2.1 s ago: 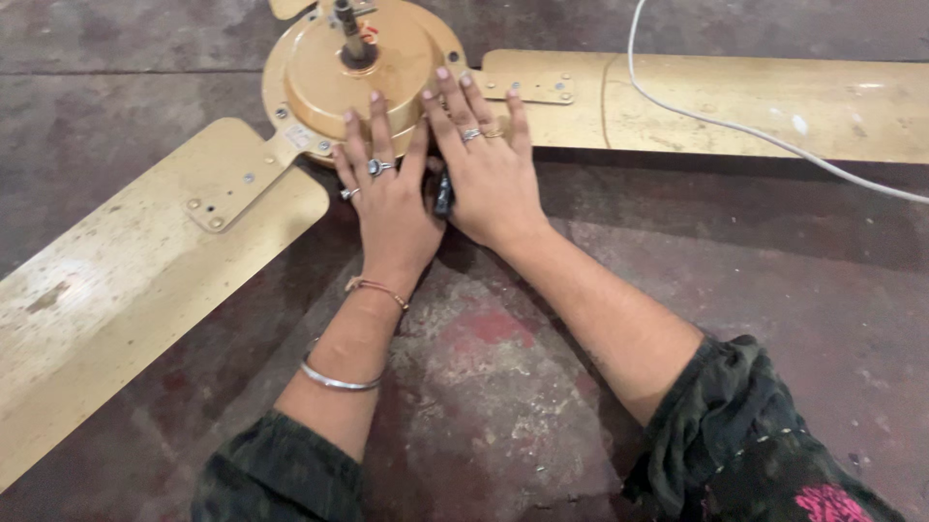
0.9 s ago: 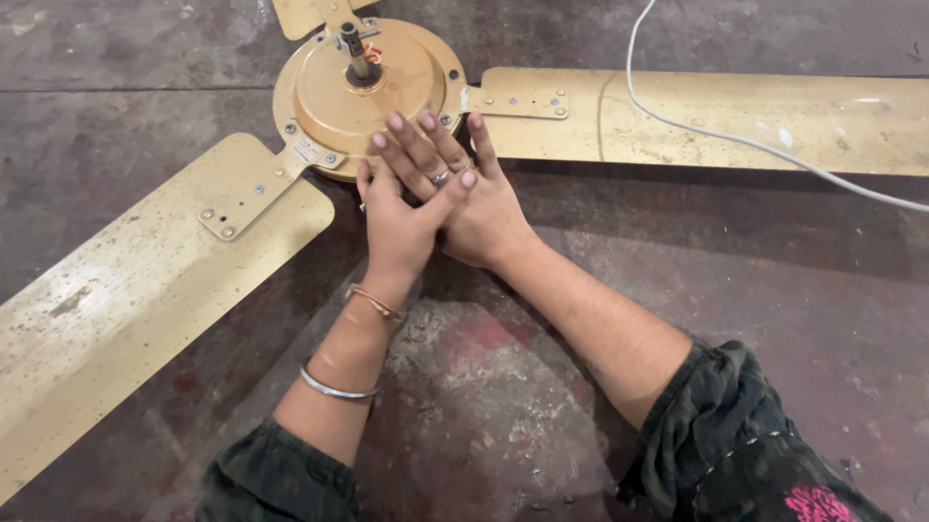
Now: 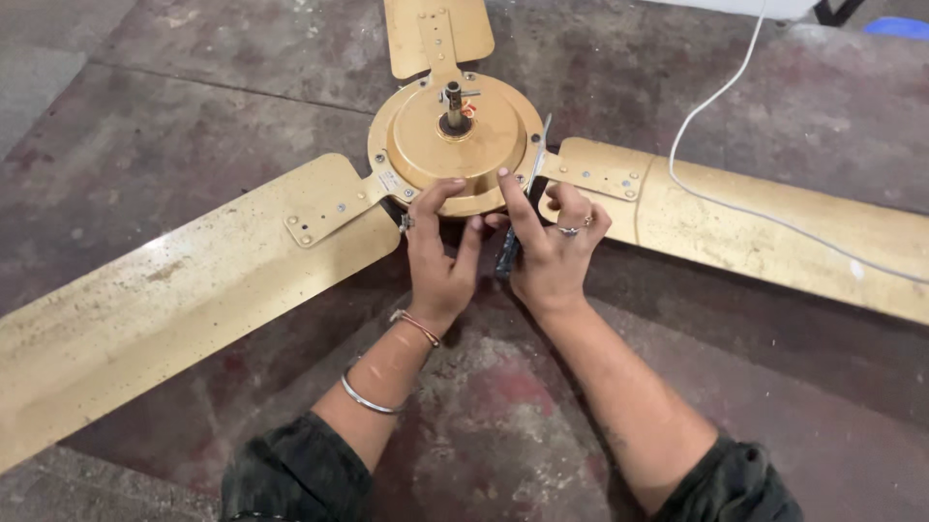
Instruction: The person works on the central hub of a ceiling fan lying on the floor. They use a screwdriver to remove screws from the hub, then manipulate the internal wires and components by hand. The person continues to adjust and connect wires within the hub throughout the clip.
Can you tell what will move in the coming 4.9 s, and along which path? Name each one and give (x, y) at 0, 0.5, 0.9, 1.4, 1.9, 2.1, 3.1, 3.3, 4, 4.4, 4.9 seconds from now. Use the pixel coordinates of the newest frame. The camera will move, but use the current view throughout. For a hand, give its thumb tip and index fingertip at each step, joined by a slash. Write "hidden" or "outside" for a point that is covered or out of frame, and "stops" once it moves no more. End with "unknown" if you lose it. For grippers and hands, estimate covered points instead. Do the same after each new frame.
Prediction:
golden three-blade ceiling fan: (456, 142) (451, 147) (434, 155) (443, 166) (443, 179) (440, 168) (441, 170) (437, 168) (440, 164) (453, 164) (453, 164)
black-handled screwdriver: (515, 232) (519, 240) (521, 261) (512, 288) (533, 253) (516, 153) (496, 123) (496, 118) (516, 134) (510, 139) (505, 188)
bunch of red, yellow and white wires: (469, 110) (469, 110) (469, 110) (469, 110) (469, 110) (469, 110) (462, 145) (457, 141) (457, 145) (457, 145) (458, 152)
left hand: (475, 220)/(453, 184) (456, 124)/(443, 102) (451, 129)/(434, 106) (459, 150)/(442, 124) (437, 145)/(432, 107) (440, 144)/(440, 108) (439, 140)/(442, 102) (439, 139)/(443, 98) (441, 145)/(431, 77) (408, 127)/(417, 130) (452, 148)/(464, 177)
right hand: (500, 212)/(506, 173) (527, 238)/(523, 198) (517, 246)/(512, 234) (504, 272)/(503, 266) (496, 235)/(512, 226) (497, 139)/(496, 119) (471, 133)/(470, 129) (474, 132)/(472, 128) (483, 160)/(483, 149) (469, 167)/(479, 162) (482, 219)/(474, 204)

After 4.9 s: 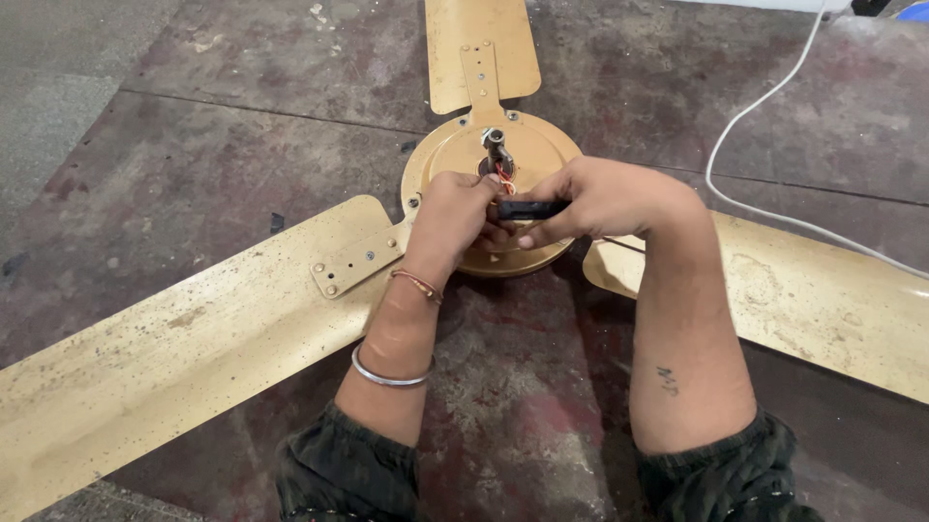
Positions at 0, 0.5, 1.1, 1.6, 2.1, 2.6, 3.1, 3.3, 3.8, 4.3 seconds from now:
black-handled screwdriver: (552, 210) (557, 183) (553, 160) (556, 157) (533, 243) (585, 348) (571, 347) stops
left hand: (496, 174)/(510, 201) (510, 175)/(504, 209) (525, 196)/(530, 213) (620, 258)/(599, 276) (488, 204)/(466, 177) (480, 208)/(475, 186) (488, 212)/(496, 193) (493, 214)/(502, 193) (486, 207)/(495, 181) (505, 213)/(511, 187)
right hand: (533, 245)/(522, 229) (537, 215)/(535, 211) (514, 176)/(536, 196) (524, 181)/(532, 186) (554, 286)/(522, 267) (599, 391)/(574, 350) (557, 272)/(551, 259) (525, 198)/(532, 181) (527, 267)/(528, 250) (519, 202)/(528, 170)

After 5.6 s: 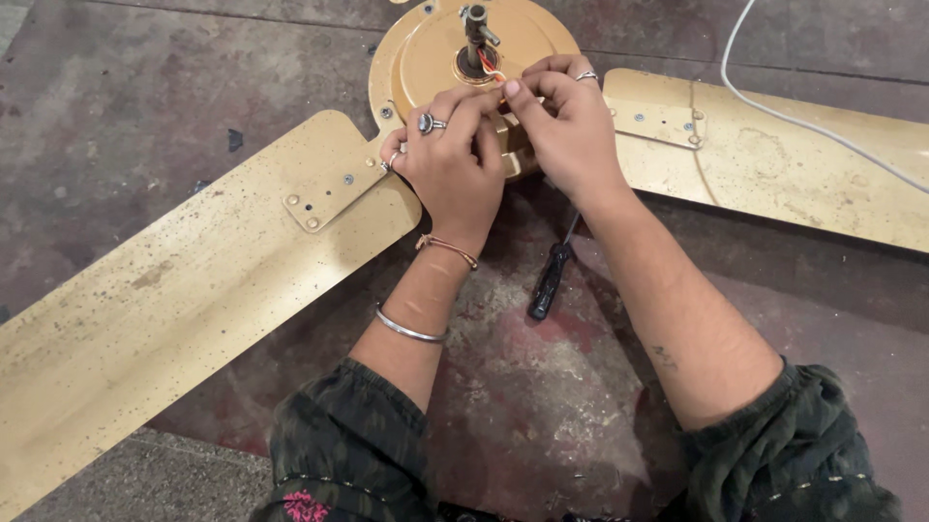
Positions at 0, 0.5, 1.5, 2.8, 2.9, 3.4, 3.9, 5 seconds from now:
bunch of red, yellow and white wires: (493, 71) (501, 70) (500, 111) (498, 81) (499, 81) (486, 77) (500, 101) (480, 75)
left hand: (484, 117)/(494, 101) (482, 114)/(485, 100) (499, 134)/(509, 143) (502, 108)/(494, 97) (502, 106)/(493, 94) (489, 97)/(476, 102) (497, 121)/(487, 125) (479, 85)/(470, 110)
right hand: (510, 87)/(510, 100) (513, 100)/(524, 96) (521, 121)/(512, 128) (504, 109)/(513, 103) (506, 111)/(512, 105) (488, 129)/(497, 114) (516, 100)/(516, 103) (479, 114)/(484, 93)

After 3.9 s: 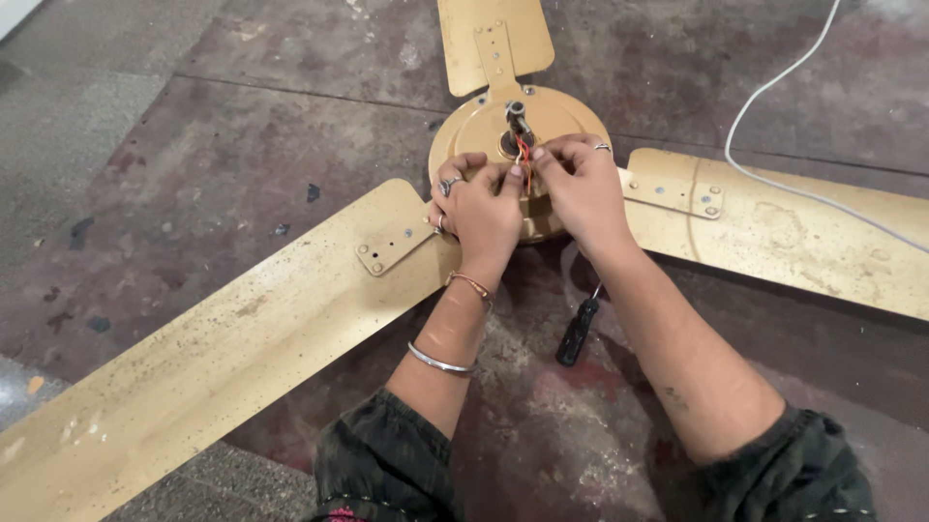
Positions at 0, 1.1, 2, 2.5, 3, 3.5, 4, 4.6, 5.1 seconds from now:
bunch of red, yellow and white wires: (524, 154) (507, 133) (509, 149) (511, 141) (506, 140) (514, 152) (525, 151) (508, 138) (508, 150)
left hand: (521, 172)/(512, 174) (505, 141)/(497, 161) (492, 155)/(507, 169) (506, 152)/(513, 160) (507, 153)/(500, 167) (515, 162)/(488, 195) (523, 179)/(491, 173) (516, 138)/(505, 154) (507, 162)/(513, 175)
right hand: (538, 154)/(538, 156) (505, 167)/(510, 149) (513, 170)/(515, 154) (520, 170)/(547, 128) (534, 146)/(526, 125) (523, 143)/(526, 147) (522, 161)/(523, 173) (514, 171)/(516, 176) (534, 171)/(534, 162)

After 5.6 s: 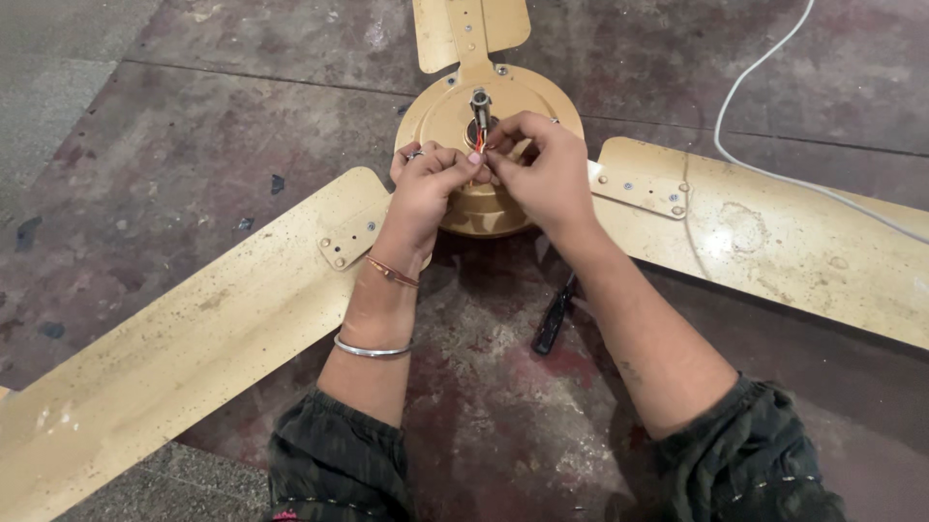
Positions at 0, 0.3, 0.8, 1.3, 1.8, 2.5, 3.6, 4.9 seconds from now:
bunch of red, yellow and white wires: (480, 144) (476, 140) (489, 138) (487, 148) (480, 139) (486, 147) (485, 152) (498, 158)
left hand: (473, 155)/(486, 178) (470, 153)/(482, 176) (477, 159)/(472, 131) (475, 160)/(480, 139) (482, 154)/(481, 159) (491, 167)/(490, 164) (480, 133)/(489, 137) (487, 136)/(491, 152)
right hand: (490, 156)/(493, 138) (479, 152)/(476, 140) (484, 142)/(486, 130) (481, 160)/(481, 149) (497, 180)/(481, 181) (497, 131)/(494, 154) (493, 173)/(495, 174) (499, 172)/(510, 154)

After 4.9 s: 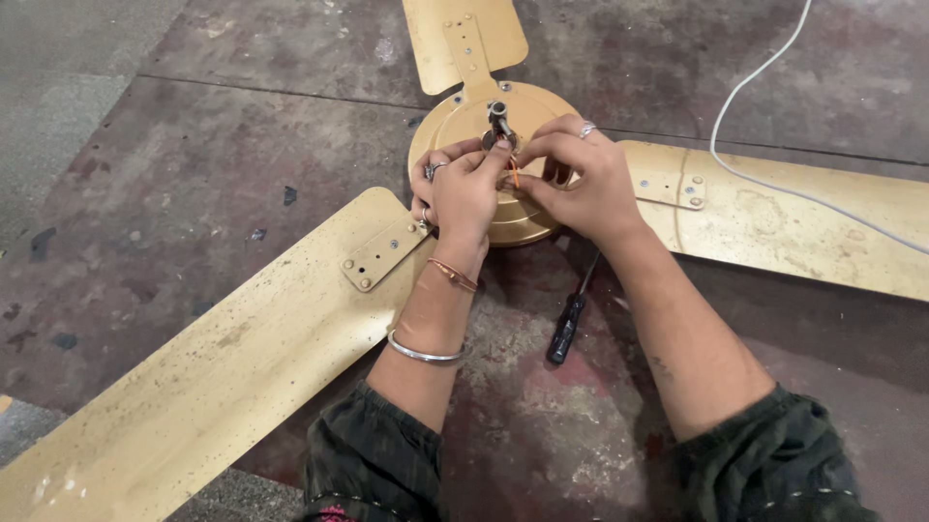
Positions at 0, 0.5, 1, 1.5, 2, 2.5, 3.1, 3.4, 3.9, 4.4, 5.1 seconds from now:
left hand: (503, 145)/(506, 160) (506, 135)/(507, 150) (503, 144)/(507, 158) (512, 161)/(520, 174) (529, 178)/(532, 188) (512, 149)/(511, 154) (509, 143)/(514, 148) (512, 143)/(507, 158) (488, 142)/(497, 150) (494, 149)/(493, 155) (500, 152)/(497, 169)
right hand: (517, 180)/(528, 162) (520, 160)/(529, 148) (508, 174)/(515, 164) (549, 174)/(545, 148) (530, 171)/(517, 157) (530, 173)/(520, 167) (545, 149)/(541, 123) (523, 159)/(515, 133) (523, 154)/(509, 135) (520, 165)/(513, 154) (505, 190)/(520, 161)

